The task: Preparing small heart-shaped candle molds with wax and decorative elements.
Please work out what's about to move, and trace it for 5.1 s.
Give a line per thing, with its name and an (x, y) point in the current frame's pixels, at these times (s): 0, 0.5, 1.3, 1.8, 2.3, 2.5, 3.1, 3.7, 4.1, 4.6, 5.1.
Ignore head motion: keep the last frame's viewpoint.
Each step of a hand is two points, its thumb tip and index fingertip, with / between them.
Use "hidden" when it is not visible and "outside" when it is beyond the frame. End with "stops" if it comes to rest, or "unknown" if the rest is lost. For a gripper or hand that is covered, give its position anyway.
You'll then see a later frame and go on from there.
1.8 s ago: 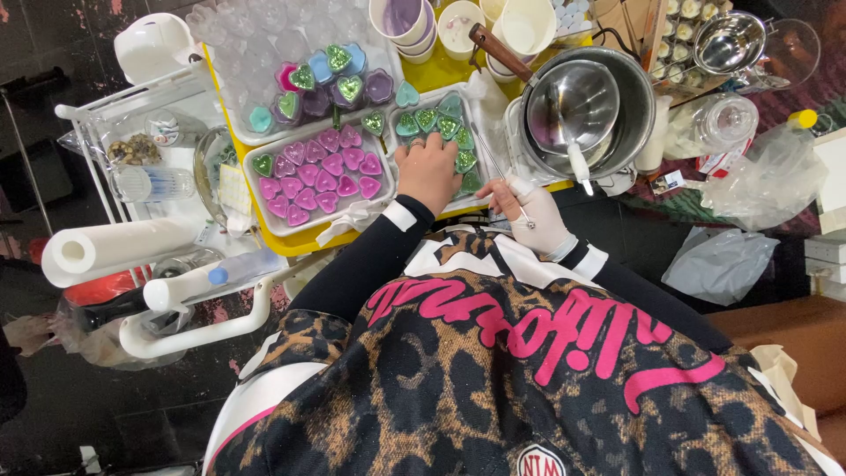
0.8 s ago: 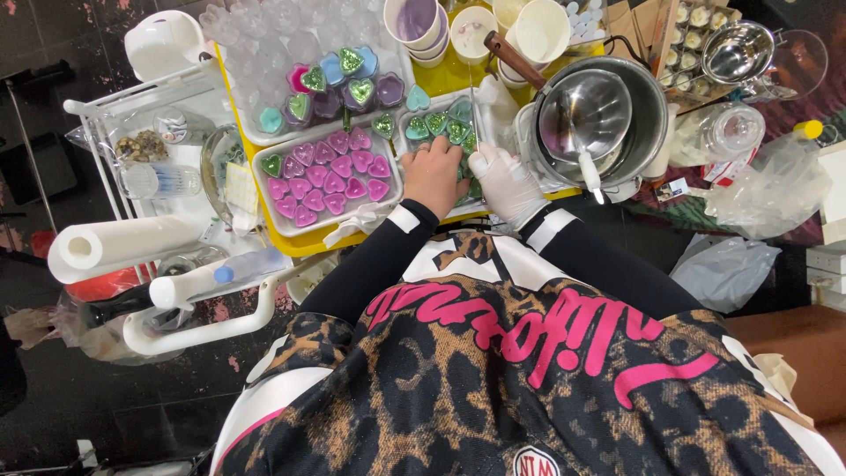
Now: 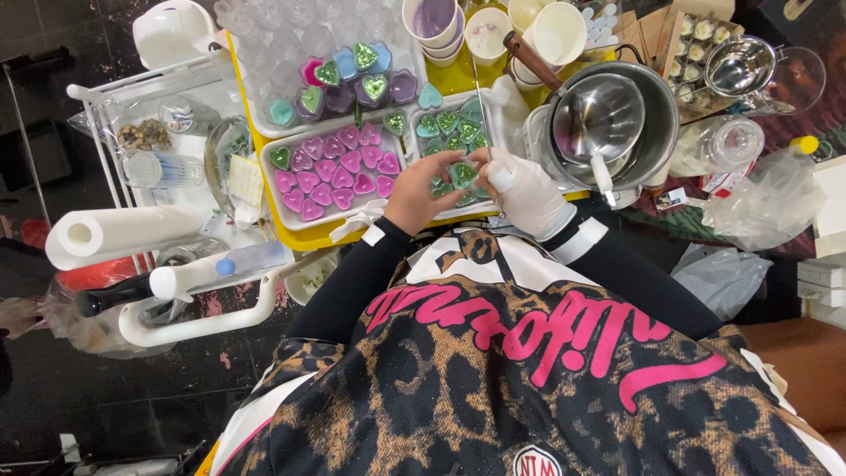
thin metal stirring spoon: (484, 122) (516, 167) (508, 192) (510, 191) (508, 174) (508, 176) (499, 184) (524, 172) (516, 184) (501, 182) (500, 184)
green glitter heart mold: (463, 173) (455, 170) (455, 167) (456, 162) (456, 169) (455, 169) (458, 173) (464, 175) (446, 173) (448, 171) (454, 168)
left hand: (462, 193)/(459, 153) (457, 188)/(448, 157) (457, 181)/(449, 156) (463, 180)/(448, 150) (463, 189)/(452, 151) (458, 189)/(452, 148) (460, 193)/(458, 149) (455, 193)/(459, 160) (427, 165)/(455, 147) (432, 144)/(461, 156) (442, 141)/(467, 155)
right hand: (488, 165)/(471, 160) (538, 192)/(515, 204) (508, 201)/(504, 218) (516, 191)/(500, 206) (523, 176)/(510, 206) (526, 176)/(512, 206) (509, 185)/(504, 219) (546, 185)/(530, 210) (534, 197)/(520, 221) (508, 193)/(501, 218) (499, 196)/(488, 213)

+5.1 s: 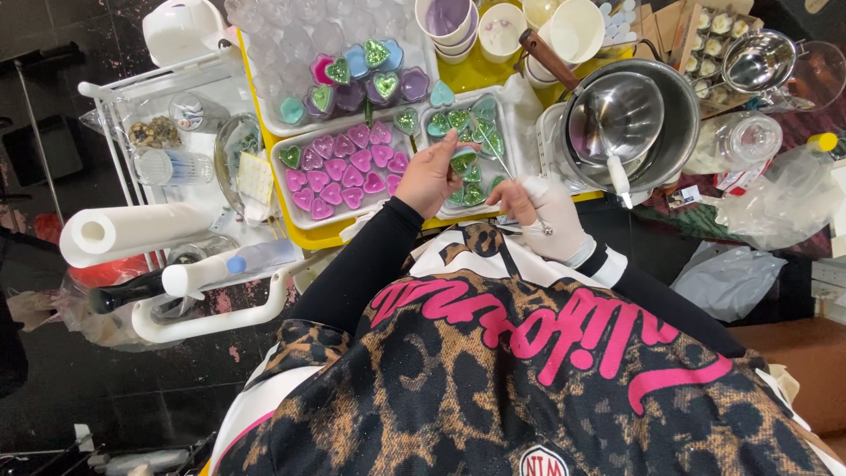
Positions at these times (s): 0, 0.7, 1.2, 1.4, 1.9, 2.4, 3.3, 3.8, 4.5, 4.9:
thin metal stirring spoon: (510, 177) (496, 180) (521, 165) (522, 158) (498, 167) (466, 162) (469, 146) (462, 132) (458, 145) (463, 140)
green glitter heart mold: (463, 161) (464, 162) (458, 156) (442, 146) (434, 136) (433, 142) (429, 123) (428, 119) hidden hidden
left hand: (451, 134)/(476, 149) (450, 130)/(477, 145) (440, 137)/(462, 132) (423, 131)/(442, 127) (417, 127)/(429, 119) (417, 133)/(426, 127) (410, 115)/(420, 108) (424, 112)/(422, 103) (426, 115)/(398, 83) (427, 116)/(399, 85)
right hand: (509, 189)/(498, 207) (490, 198)/(487, 207) (516, 178)/(502, 191) (521, 169)/(511, 192) (503, 162)/(484, 181) (465, 173)/(462, 190) (471, 160)/(461, 177) (460, 146)/(460, 161) (453, 160)/(455, 163) (455, 156)/(455, 159)

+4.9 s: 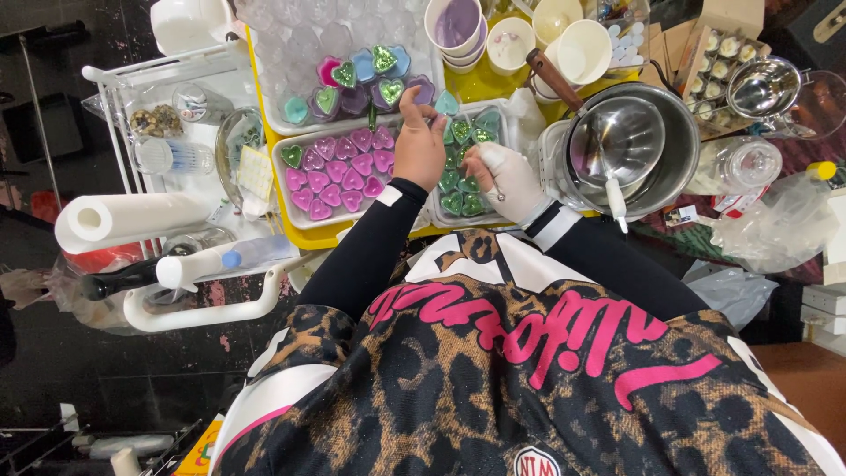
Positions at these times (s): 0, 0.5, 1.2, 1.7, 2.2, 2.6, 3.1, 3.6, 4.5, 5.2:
thin metal stirring spoon: (476, 145) (464, 149) (475, 150) (475, 149) (468, 146) (468, 148) (512, 142) (540, 206) (552, 191) (566, 196)
green glitter heart mold: hidden hidden hidden hidden hidden hidden (458, 134) (488, 161) (492, 175) (497, 172)
left hand: (440, 120)/(415, 87) (443, 120)/(419, 90) (445, 117)/(431, 89) (447, 118)/(433, 90) (449, 117)/(435, 89) (449, 116)/(439, 90) (441, 120)/(451, 110) (461, 176)/(482, 143) (495, 195)/(480, 159) (498, 191)/(492, 160)
right hand: (467, 161)/(467, 164) (457, 173)/(460, 173) (465, 166)/(469, 168) (465, 164)/(468, 165) (460, 173)/(464, 173) (461, 172)/(465, 174) (506, 163)/(497, 169) (523, 220)/(533, 223) (550, 214)/(539, 225) (585, 230)/(551, 230)

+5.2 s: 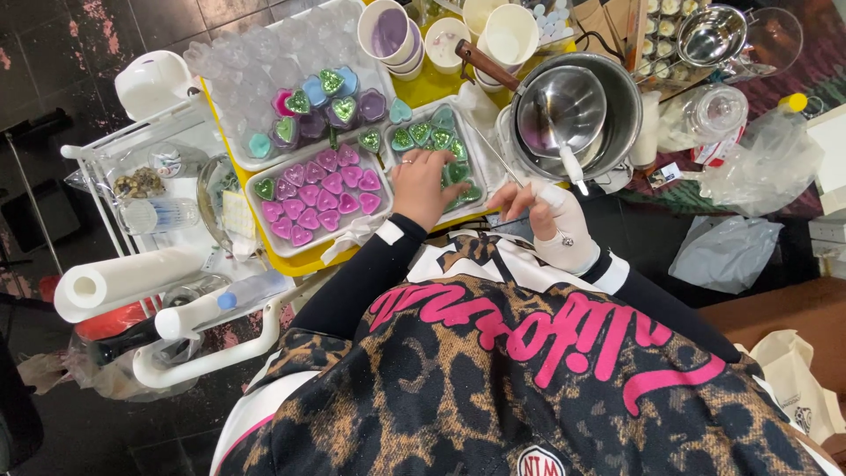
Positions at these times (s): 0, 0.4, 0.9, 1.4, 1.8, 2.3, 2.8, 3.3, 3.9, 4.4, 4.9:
thin metal stirring spoon: (518, 182) (520, 192) (517, 192) (512, 195) (493, 181) (487, 182) (490, 185) (487, 184) (480, 182) (480, 197) (480, 197)
green glitter heart mold: (456, 172) (461, 170) (436, 175) stops
left hand: (464, 190)/(451, 161) (467, 189)/(455, 162) (462, 187)/(450, 160) (416, 157)/(404, 136) (411, 171)/(389, 152) (433, 170)/(411, 154) (436, 166)/(403, 150) (429, 160)/(400, 148) (437, 180)/(411, 156) (452, 177)/(428, 162) (451, 173)/(428, 163)
right hand: (540, 212)/(513, 218) (537, 218)/(511, 224) (533, 221)/(507, 224) (528, 222)/(505, 226) (502, 201)/(490, 218) (497, 200)/(486, 219) (498, 204)/(486, 219) (493, 204)/(483, 220) (495, 199)/(482, 218) (486, 211)/(480, 226) (488, 218)/(482, 227)

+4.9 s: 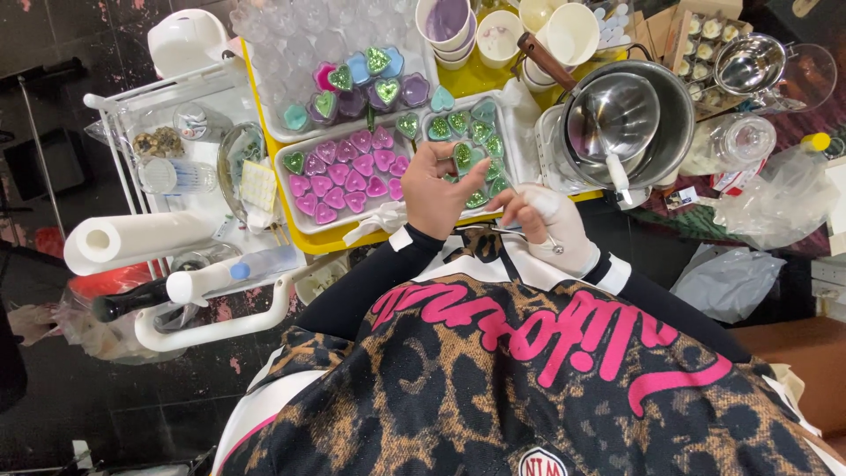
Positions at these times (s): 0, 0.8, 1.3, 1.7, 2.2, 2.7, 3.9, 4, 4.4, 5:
thin metal stirring spoon: (513, 192) (518, 190) (519, 195) (525, 193) (543, 177) (535, 177) (524, 182) (530, 169) stops
green glitter heart mold: (463, 156) (473, 158) (472, 161) (473, 158) (482, 156) (485, 166) (478, 168) stops
left hand: (483, 164)/(461, 151) (492, 170)/(471, 139) (495, 169)/(471, 142) (496, 167)/(470, 141) (487, 180)/(489, 138) (482, 186)/(494, 147) (478, 187)/(491, 145) (479, 188)/(492, 146) (480, 184)/(487, 141) (487, 179)/(475, 136)
right hand: (520, 214)/(509, 223) (523, 217)/(511, 226) (530, 209)/(516, 216) (529, 208)/(515, 215) (557, 191)/(530, 201) (546, 187)/(524, 210) (530, 187)/(507, 205) (540, 179)/(517, 200) (539, 179)/(514, 199) (553, 183)/(528, 202)

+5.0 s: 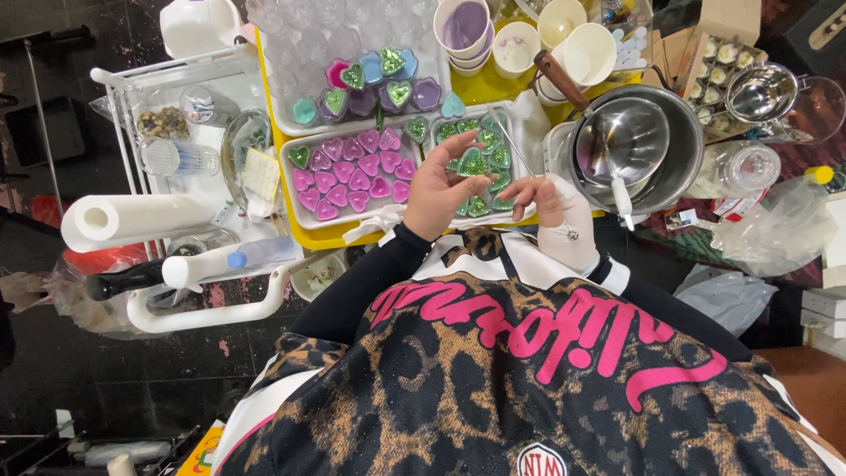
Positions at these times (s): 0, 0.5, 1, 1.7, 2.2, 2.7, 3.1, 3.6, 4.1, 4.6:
thin metal stirring spoon: (530, 175) (524, 193) (523, 199) (524, 197) (541, 166) (539, 170) (527, 179) (533, 181) (539, 172) (535, 168)
green glitter heart mold: (472, 163) (473, 164) (471, 162) (472, 160) (475, 158) (443, 154) (458, 151) (475, 155) (420, 133) (451, 130)
left hand: (482, 179)/(474, 135) (502, 182)/(466, 150) (502, 174)/(462, 148) (502, 165)/(462, 145) (497, 165)/(469, 145) (457, 168)/(444, 128) (465, 170)/(455, 129) (488, 175)/(471, 139) (435, 148)/(408, 119) (459, 148)/(442, 116)
right hand: (547, 187)/(521, 205) (539, 201)/(513, 221) (533, 211)/(514, 222) (527, 213)/(513, 224) (554, 198)/(531, 208) (550, 180)/(526, 199) (538, 187)/(516, 205) (551, 196)/(525, 212) (553, 186)/(527, 201) (539, 176)/(517, 191)

